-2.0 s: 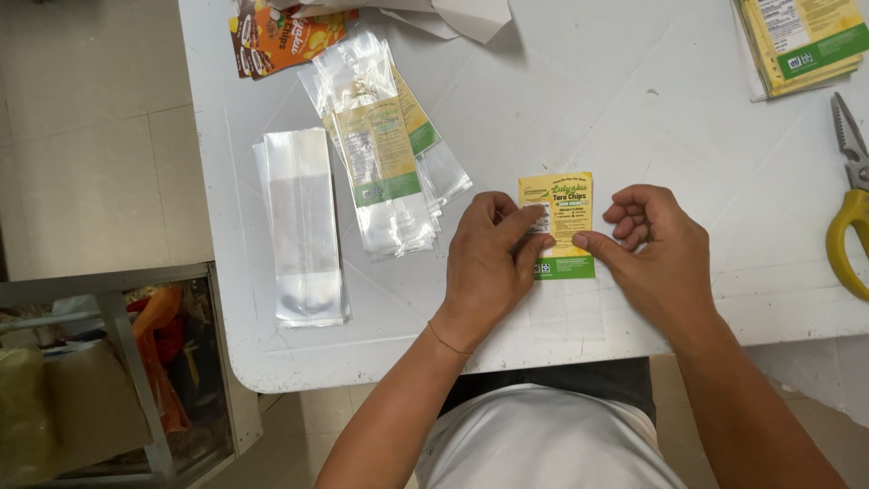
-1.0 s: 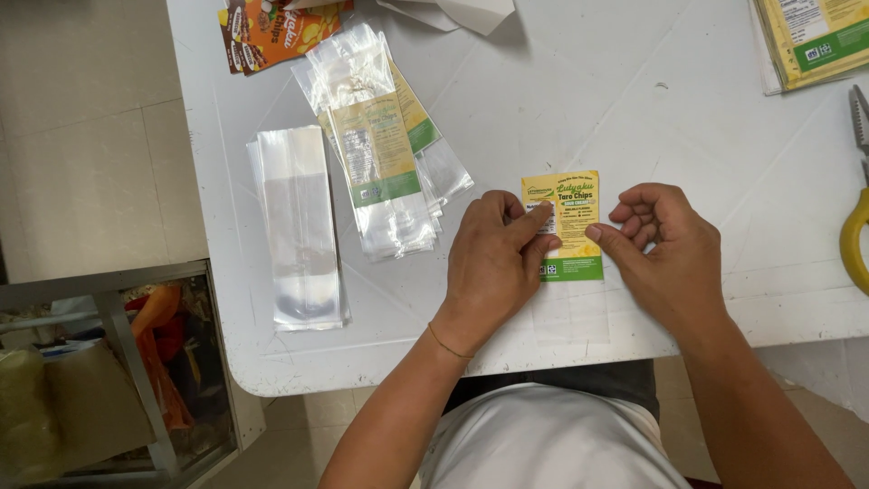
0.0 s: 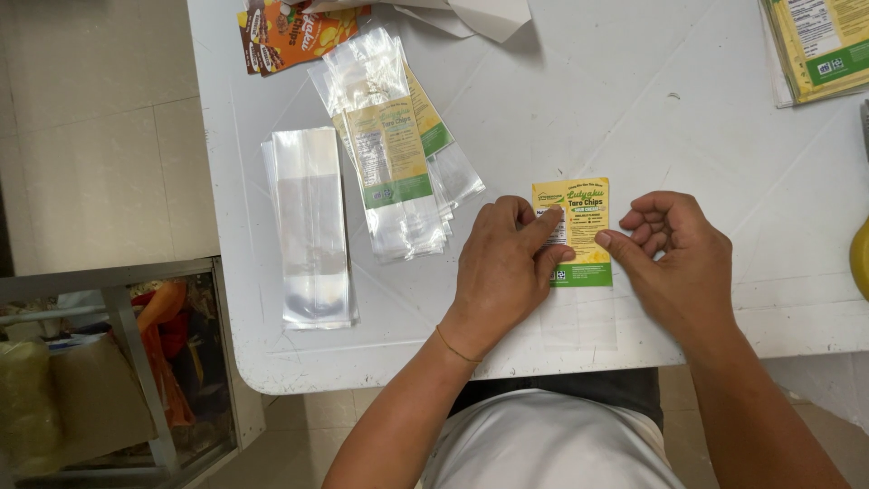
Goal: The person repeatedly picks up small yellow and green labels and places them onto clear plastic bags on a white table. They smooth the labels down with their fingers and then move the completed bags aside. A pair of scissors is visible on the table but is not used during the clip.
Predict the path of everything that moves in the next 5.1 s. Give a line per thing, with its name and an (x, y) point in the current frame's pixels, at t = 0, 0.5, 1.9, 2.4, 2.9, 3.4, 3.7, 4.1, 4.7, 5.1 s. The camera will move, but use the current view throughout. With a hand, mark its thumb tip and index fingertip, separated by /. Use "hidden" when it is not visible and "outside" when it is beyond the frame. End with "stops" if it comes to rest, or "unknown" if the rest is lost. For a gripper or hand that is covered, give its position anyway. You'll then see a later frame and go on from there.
clear plastic bag with yellow and green label: (573, 234) (573, 234) (594, 223) (570, 233) (566, 282) (383, 154) (391, 155) stops
white backing paper: hidden hidden hidden (415, 364) (381, 337) (208, 136) outside outside outside hidden
clear plastic bag with white-backed label: hidden hidden hidden hidden hidden hidden hidden (308, 237) (250, 244) (558, 240)
left hand: (566, 245)/(558, 210) (566, 245)/(559, 209) (564, 225)/(527, 142) (374, 385)/(362, 373) (329, 388)/(327, 359) (186, 279)/(144, 218) outside (315, 244)/(237, 209) (248, 252)/(145, 215) (546, 237)/(527, 216)
right hand: (602, 236)/(633, 210) (602, 235)/(633, 212) (607, 215)/(594, 198) (539, 281)/(581, 217) (589, 355)/(577, 312) (398, 291)/(399, 218) (530, 312)/(536, 270) (861, 165)/outside unknown

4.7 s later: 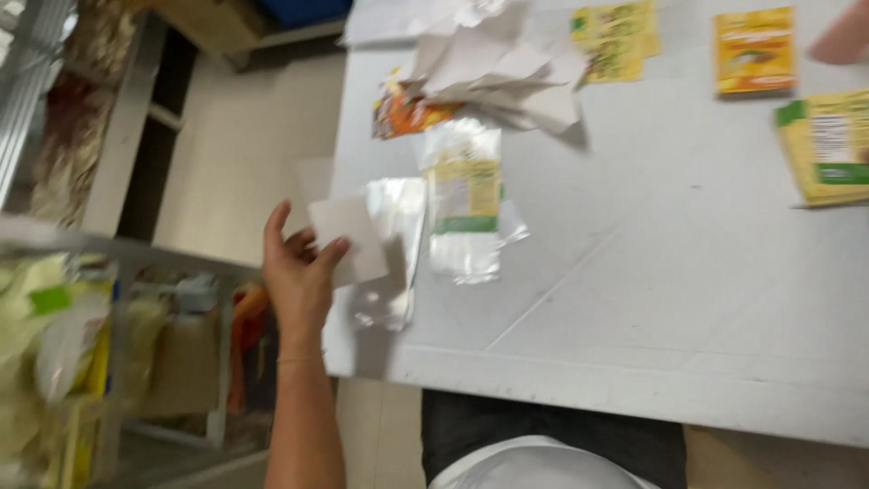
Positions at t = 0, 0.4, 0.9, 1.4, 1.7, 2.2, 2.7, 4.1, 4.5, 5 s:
clear plastic bag with white-backed label: (348, 240) (575, 277) (583, 268) stops
yellow and green label: hidden hidden (674, 287) (599, 323) (581, 327) (581, 331) (585, 329) (598, 319) stops
left hand: (345, 245)/(291, 208) (567, 273)/(555, 257) (593, 283)/(575, 265) (609, 305)/(593, 310) (609, 312)/(574, 313) (612, 320)/(573, 313) (617, 324)/(579, 314) (629, 315)/(590, 310) stops

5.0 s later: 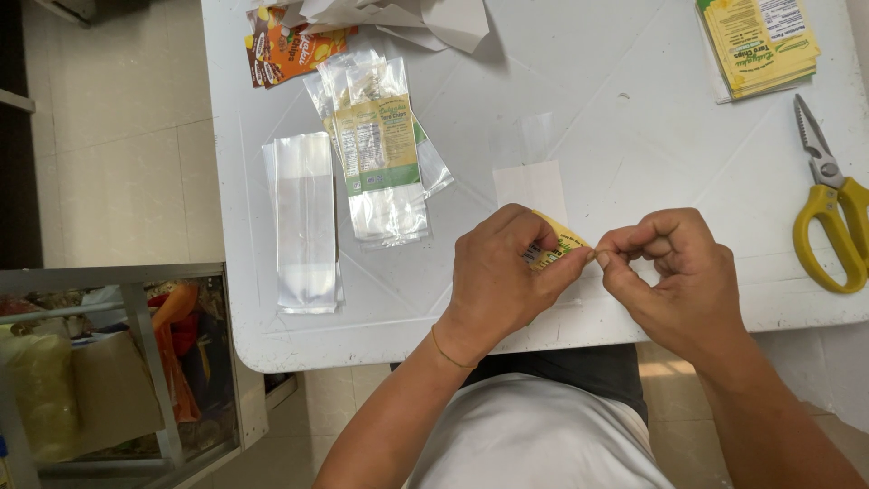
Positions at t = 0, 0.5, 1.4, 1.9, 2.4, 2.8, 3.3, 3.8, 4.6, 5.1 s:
yellow and green label: (553, 253) (572, 215) (589, 243) (565, 262) (530, 213) (530, 205) (532, 207) (530, 208) (530, 211) (542, 203)
left hand: (582, 249)/(543, 252) (587, 242)/(576, 231) (582, 248)/(582, 252) (557, 246)/(527, 214) (517, 215)/(500, 152) (519, 207)/(513, 191) (532, 226)/(514, 194) (531, 225)/(516, 188) (531, 226)/(516, 189) (513, 206)/(472, 145)
right hand: (603, 257)/(631, 241) (627, 239)/(681, 224) (619, 237)/(642, 218) (563, 281)/(552, 277) (542, 220)/(562, 223) (558, 210)/(576, 211) (561, 213)/(578, 217) (561, 215)/(578, 218) (562, 149)/(594, 142) (550, 176)/(543, 171)

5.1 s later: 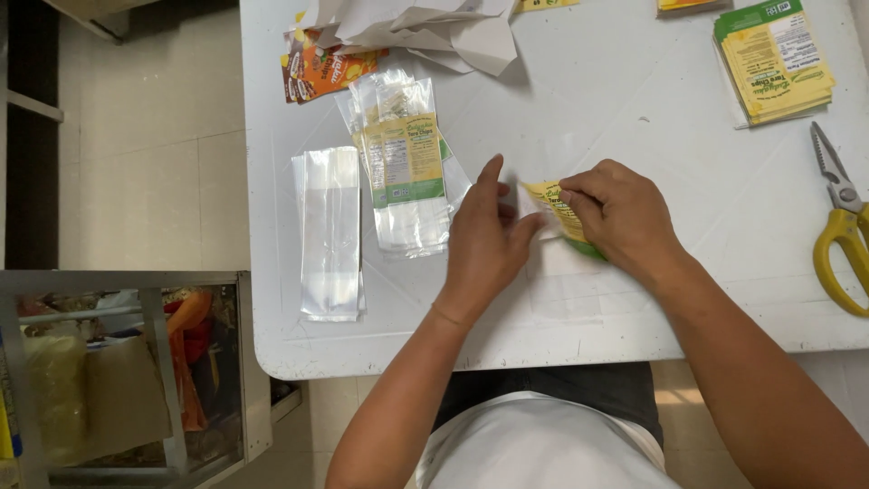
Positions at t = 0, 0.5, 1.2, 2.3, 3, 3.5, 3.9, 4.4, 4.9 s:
clear plastic bag with white-backed label: (559, 228) (551, 227) (543, 236) (657, 198) outside (414, 97) (430, 143) stops
yellow and green label: (563, 217) (545, 223) (542, 230) hidden outside (419, 97) (430, 143) stops
white backing paper: (535, 220) (469, 332) (441, 343) (419, 325) (449, 306) (451, 319) (396, 181) outside outside
left hand: (535, 219)/(496, 160) (444, 333)/(405, 271) (415, 340)/(377, 330) (397, 325)/(366, 328) (396, 324)/(395, 306) (392, 325)/(391, 312) (332, 223)/(328, 197) (336, 142)/(288, 102) (276, 230)/(261, 221)
right hand: (569, 192)/(563, 187) (526, 260)/(565, 187) (491, 351)/(511, 277) (737, 245)/(720, 235) outside (435, 188)/(425, 162) (477, 253)/(476, 201) (656, 273)/(663, 237) (773, 76)/(846, 48)

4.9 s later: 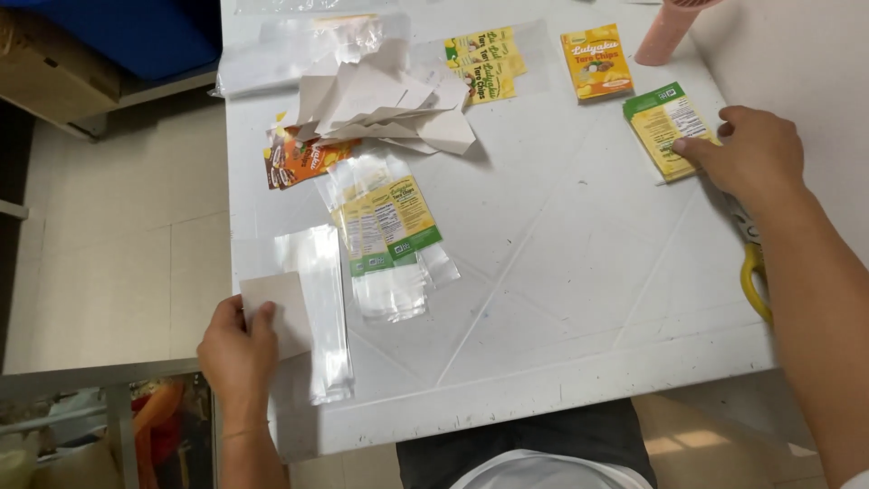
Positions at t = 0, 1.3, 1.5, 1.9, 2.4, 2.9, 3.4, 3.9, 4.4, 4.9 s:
clear plastic bag with white-backed label: (276, 315) (520, 278) stops
yellow and green label: (672, 132) (588, 323) (530, 318) (545, 328) (524, 343) (524, 327) (525, 323) (530, 320) (533, 313) (534, 307)
left hand: (266, 307)/(250, 301) (568, 326)/(564, 283) (510, 312)/(501, 307) (526, 324)/(528, 318) (550, 330)/(523, 341) (552, 327)/(524, 334) (550, 321)/(524, 333) (552, 313)/(527, 330) (558, 310)/(527, 323) (558, 305)/(530, 318)
right hand: (680, 141)/(728, 117) (610, 302)/(588, 277) (582, 304)/(580, 284) (575, 317)/(571, 297) (570, 335)/(576, 317) (572, 335)/(584, 316) (570, 330)/(587, 315) (574, 322)/(590, 307) (581, 324)/(605, 301) (578, 317)/(604, 296)

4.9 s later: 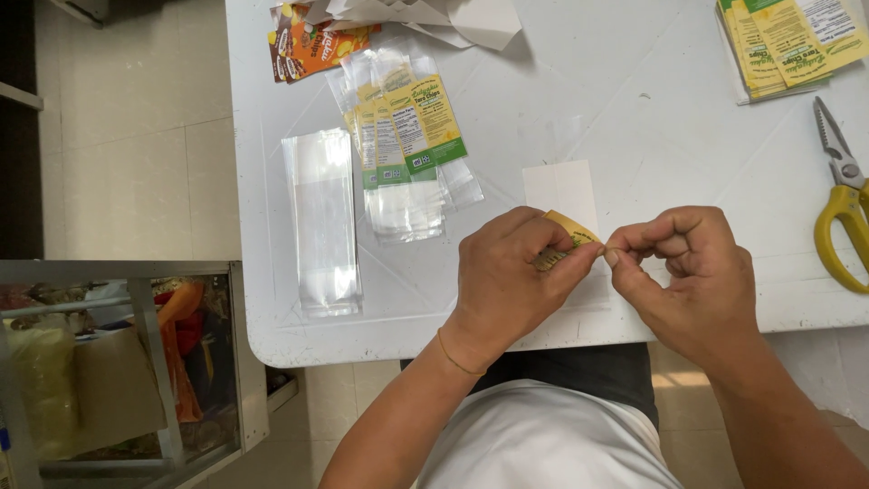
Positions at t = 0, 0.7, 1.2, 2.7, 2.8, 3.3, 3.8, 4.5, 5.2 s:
yellow and green label: (563, 243) (575, 222) (584, 217) (591, 222) (585, 219) (568, 217) (592, 269) (581, 240) (563, 210)
left hand: (593, 242)/(558, 255) (605, 267)/(607, 259) (597, 258)/(604, 262) (594, 264)/(592, 272) (594, 266)/(592, 275) (597, 261)/(591, 273) (573, 275)/(568, 285) (565, 238)/(547, 186) (541, 216)/(543, 200)
right hand: (613, 258)/(650, 237) (627, 262)/(684, 237) (618, 256)/(621, 252) (619, 271)/(616, 271) (619, 272)/(619, 273) (617, 265)/(617, 258) (633, 249)/(625, 236) (595, 247)/(586, 238) (588, 226)/(602, 225)

